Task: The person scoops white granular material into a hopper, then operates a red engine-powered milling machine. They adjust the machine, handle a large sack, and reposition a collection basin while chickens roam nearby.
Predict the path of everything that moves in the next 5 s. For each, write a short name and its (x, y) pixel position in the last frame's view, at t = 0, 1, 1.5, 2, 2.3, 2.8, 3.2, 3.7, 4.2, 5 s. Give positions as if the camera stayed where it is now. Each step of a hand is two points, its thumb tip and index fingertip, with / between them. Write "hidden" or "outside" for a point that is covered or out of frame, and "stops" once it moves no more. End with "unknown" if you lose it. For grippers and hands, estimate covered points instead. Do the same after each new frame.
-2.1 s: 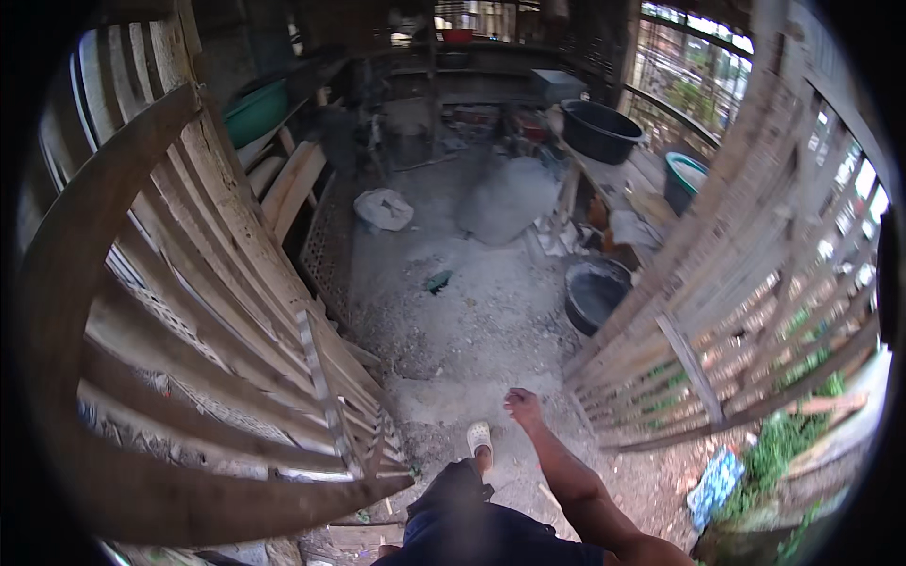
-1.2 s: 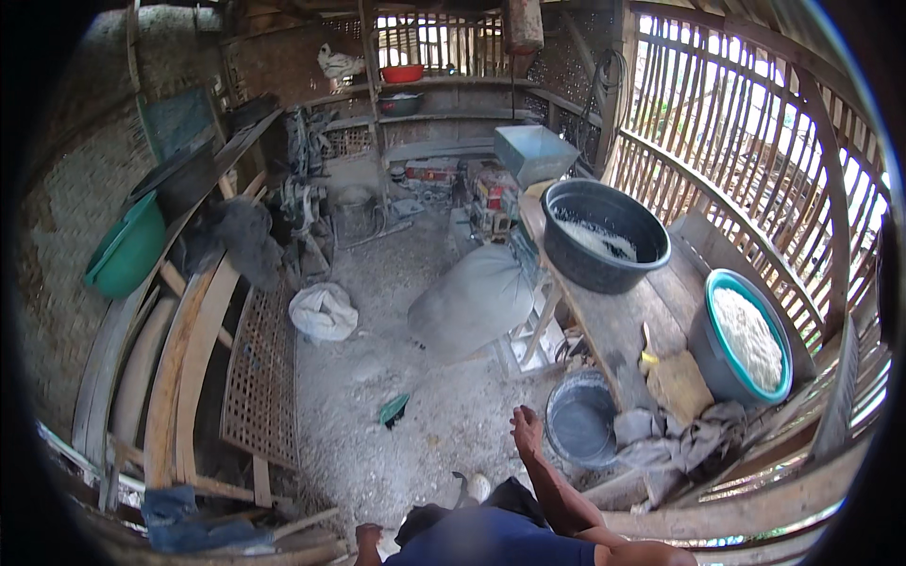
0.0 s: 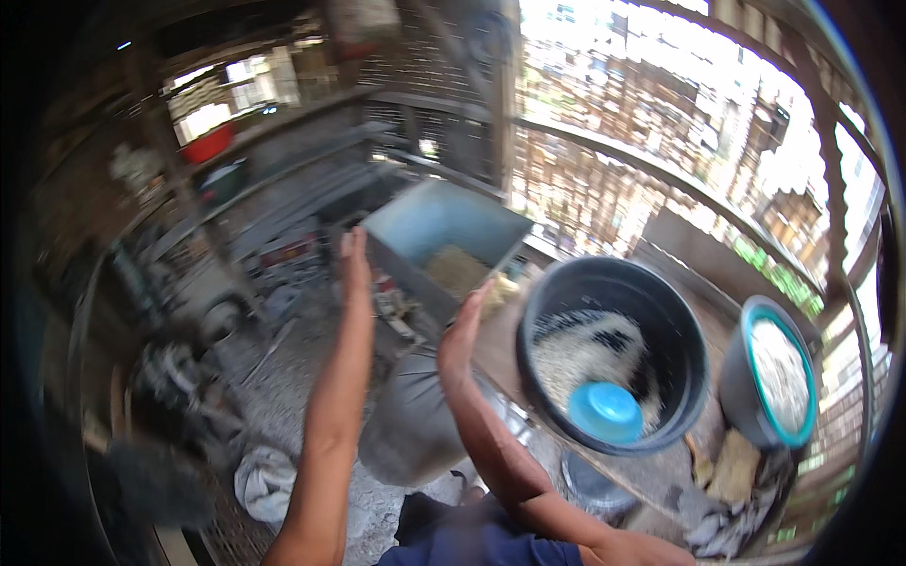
large black plastic basin: (613, 354) (612, 350) (614, 350) (618, 348) (612, 348) (617, 349) (618, 348) (642, 371) (603, 354) (568, 359)
small blue plastic bowl: (604, 413) (639, 325) (555, 360) (585, 376) (645, 362) (673, 385) (667, 388) (631, 427) (622, 358) (545, 200)
left hand: (354, 226)/(348, 226) (553, 377)/(524, 344) (554, 375)/(528, 344) (575, 356)/(541, 336) (584, 356)/(542, 333) (591, 355)/(549, 328) (561, 357)/(550, 323) (587, 391)/(591, 326) (548, 350)/(545, 318) (539, 384)/(516, 336)
right hand: (484, 298)/(497, 278) (655, 340)/(658, 327) (579, 378)/(567, 353) (616, 377)/(598, 356) (674, 353)/(670, 329) (700, 376)/(698, 359) (695, 380)/(692, 366) (628, 429)/(627, 423) (650, 373)/(643, 363) (577, 202)/(571, 200)

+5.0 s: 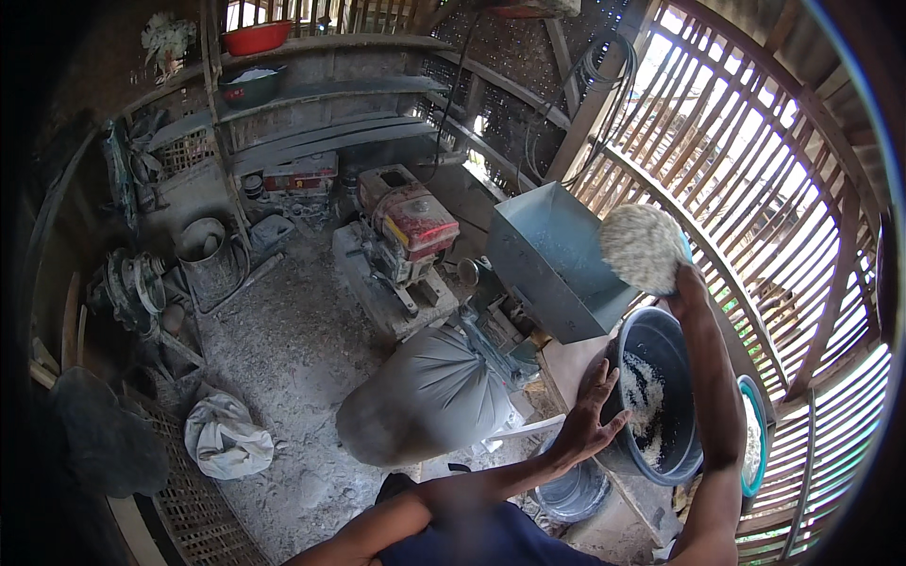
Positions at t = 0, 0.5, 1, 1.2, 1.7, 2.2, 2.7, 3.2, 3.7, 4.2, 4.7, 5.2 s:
large black plastic basin: (654, 393) (654, 393) (655, 396) (658, 395) (675, 395) (675, 419) (697, 436) (701, 438) (659, 403) stops
small blue plastic bowl: (654, 250) (582, 257) (697, 288) (651, 433) (733, 425) (679, 439) (645, 430) (658, 395) (679, 317) (579, 234) (692, 359) (725, 440)
left hand: (626, 412)/(616, 367) (617, 409)/(596, 369) (636, 409)/(602, 378) (624, 415)/(601, 393) (604, 407)/(605, 387) (592, 426)/(600, 395) (641, 421)/(657, 401) (639, 426)/(656, 398) (604, 378)/(607, 353) (614, 384)/(585, 348) (624, 376)/(633, 359) (594, 364)/(615, 339)
right hand: (673, 261)/(664, 255) (612, 257)/(602, 228) (723, 314)/(727, 280) (678, 434)/(678, 409) (738, 453)/(754, 431) (696, 453)/(706, 431) (648, 453)/(653, 440) (656, 411)/(655, 403) (684, 343)/(677, 330) (610, 254)/(607, 218) (702, 386)/(711, 361) (716, 470)/(724, 460)

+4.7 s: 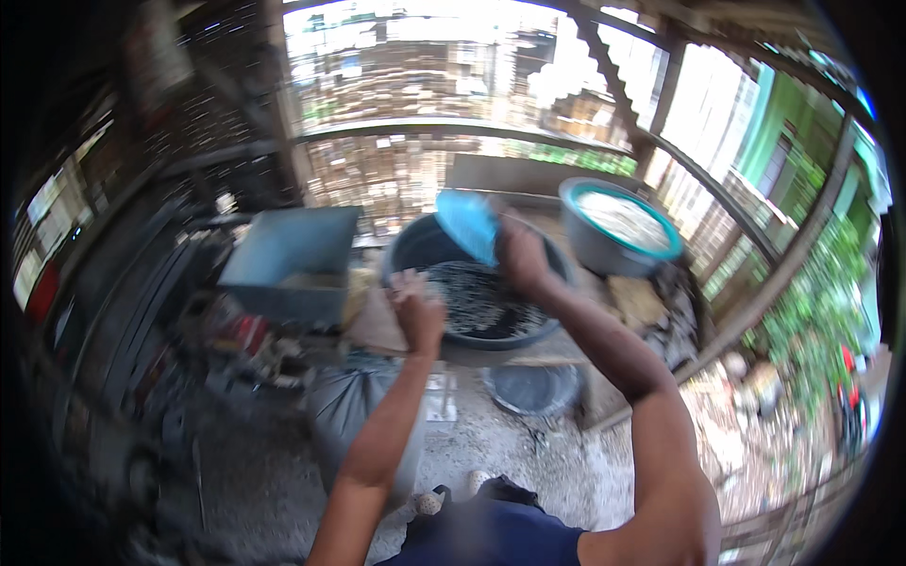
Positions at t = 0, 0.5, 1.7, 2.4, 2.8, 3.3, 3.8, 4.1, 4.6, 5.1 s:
large black plastic basin: (476, 280) (483, 284) (515, 260) (522, 269) (511, 266) (511, 263) (502, 266) (499, 266) (501, 266) (490, 267)
small blue plastic bowl: (470, 228) (585, 247) (575, 304) stops
yellow-brown sponge: (637, 301) (637, 301) (626, 319) (467, 212) (455, 310) (500, 269) (468, 229) (477, 295) (471, 311) (515, 254)
left hand: (428, 294)/(423, 275) (397, 308)/(396, 276) (433, 298)/(422, 259) (444, 319)/(425, 272) (417, 303)/(404, 259) (420, 304)/(410, 262) (418, 311)/(405, 270) (413, 307)/(401, 270) (415, 306)/(399, 272) (427, 331)/(408, 311)
right hand: (495, 240)/(484, 214) (602, 276)/(603, 261) (643, 316)/(652, 298) (462, 223)/(465, 223) (489, 320)/(476, 312) (512, 293)/(511, 279) (490, 263)/(485, 243) (497, 301)/(482, 283) (490, 337)/(482, 331) (530, 275)/(522, 258)

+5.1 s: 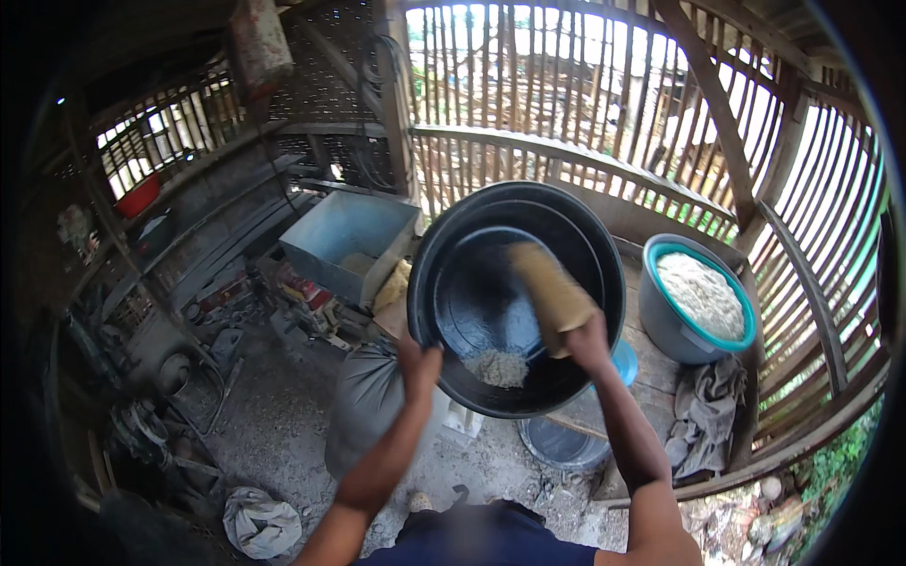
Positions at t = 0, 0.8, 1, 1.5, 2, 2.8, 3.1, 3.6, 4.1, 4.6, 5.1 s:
large black plastic basin: (515, 299) (372, 123) (358, 143) (364, 140) (361, 142) (370, 154) (370, 147) (373, 147) (378, 147) (516, 191) (534, 299)
yellow-brown sponge: (553, 294) (587, 300) (510, 297) (280, 216) (349, 198) (330, 215) (340, 205) (355, 189) (344, 194) (634, 327) (634, 327)
grey cloth rag: (705, 415) (705, 415) (705, 415) (705, 415) (705, 415) (705, 415) (705, 415) (705, 415) (705, 415) (705, 415) (673, 363)
left hand: (437, 339)/(428, 315) (268, 198)/(261, 194) (264, 215)/(262, 211) (272, 216)/(270, 212) (269, 220)/(267, 215) (269, 220)/(265, 220) (274, 213)/(270, 211) (268, 213)/(266, 214) (260, 201)/(252, 192) (379, 136)/(345, 131) (499, 243)/(475, 238)
right hand: (560, 320)/(558, 300) (604, 341)/(627, 321) (537, 334)/(560, 314) (326, 219)/(312, 192) (375, 198)/(369, 172) (354, 184)/(353, 176) (364, 183)/(367, 167) (373, 188)/(380, 174) (390, 210)/(392, 200) (655, 360)/(698, 365) (691, 377)/(690, 360)

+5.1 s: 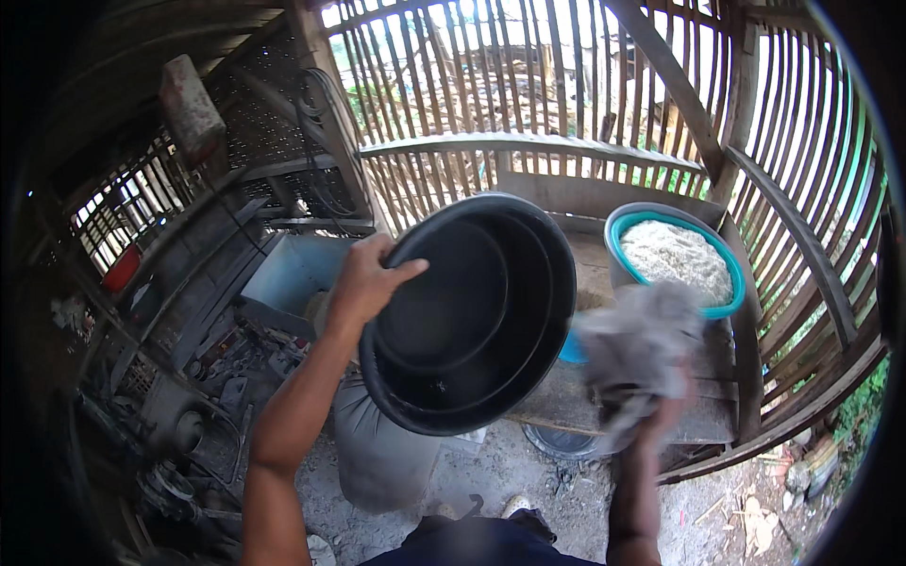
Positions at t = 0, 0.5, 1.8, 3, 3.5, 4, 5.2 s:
large black plastic basin: (469, 314) (432, 329) (441, 346) (454, 357) (366, 560) hidden hidden
grey cloth rag: (640, 354) (430, 388) (420, 363) (456, 401) hidden hidden hidden
left hand: (419, 266)/(396, 265) (376, 315)/(363, 306) (383, 333)/(370, 336) (350, 367)/(335, 374) (502, 542)/(478, 526) unknown
right hand: (666, 364)/(664, 343) (421, 384)/(418, 361) (423, 348)/(443, 335) (479, 439)/(471, 405) (531, 364)/(539, 327) (338, 472)/(313, 439) unknown

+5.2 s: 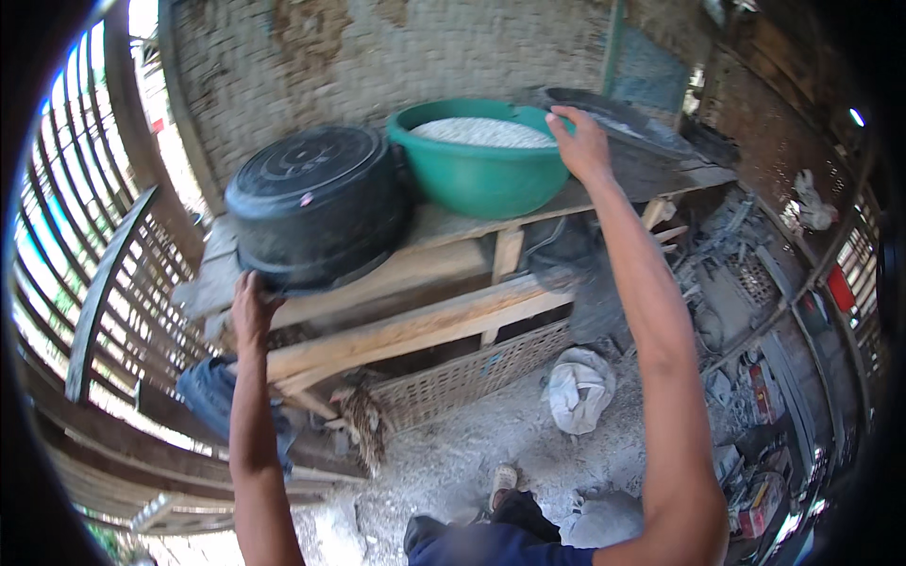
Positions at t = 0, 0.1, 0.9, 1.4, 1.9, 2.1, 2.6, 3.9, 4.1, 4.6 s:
left hand: (280, 299)/(260, 280) (276, 301)/(258, 280) (268, 298)/(254, 277) (417, 536)/(400, 541) (435, 547)/(430, 549) (435, 556)/(429, 558) outside outside unknown
right hand: (554, 120)/(561, 110) (578, 110)/(585, 104) unknown

